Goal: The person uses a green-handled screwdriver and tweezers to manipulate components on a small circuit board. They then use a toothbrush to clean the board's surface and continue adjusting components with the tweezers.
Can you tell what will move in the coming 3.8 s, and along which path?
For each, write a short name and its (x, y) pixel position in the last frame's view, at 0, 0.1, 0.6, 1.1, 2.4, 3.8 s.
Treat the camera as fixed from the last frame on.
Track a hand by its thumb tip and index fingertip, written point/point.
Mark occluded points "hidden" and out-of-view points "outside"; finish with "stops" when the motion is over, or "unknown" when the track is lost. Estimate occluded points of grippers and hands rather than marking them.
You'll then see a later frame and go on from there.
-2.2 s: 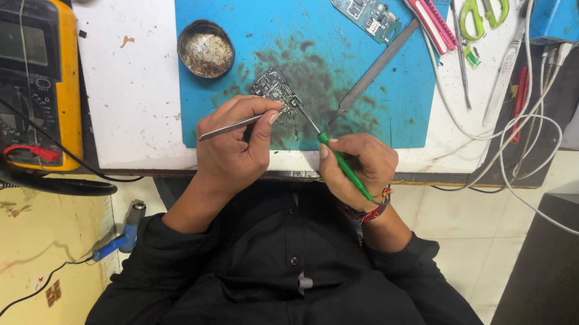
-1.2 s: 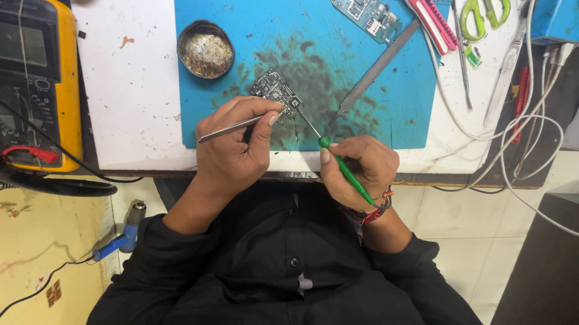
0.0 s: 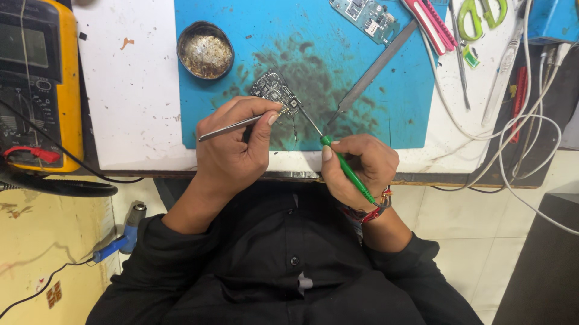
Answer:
right hand: (324, 140)/(336, 140) (322, 139)/(333, 139) (320, 137)/(331, 137) (318, 134)/(330, 134) (315, 132)/(329, 130) (314, 129)/(329, 130)

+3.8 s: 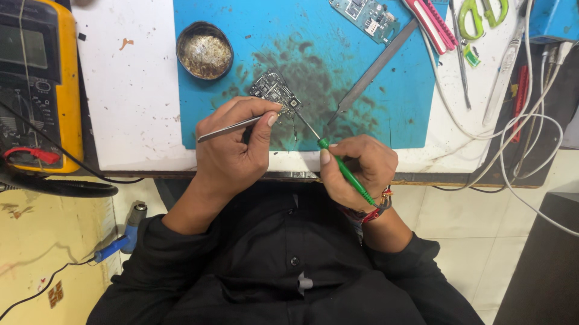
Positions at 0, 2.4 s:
metal tweezers: (238, 125) (220, 118)
left hand: (273, 110)/(273, 107) (251, 112)/(260, 118)

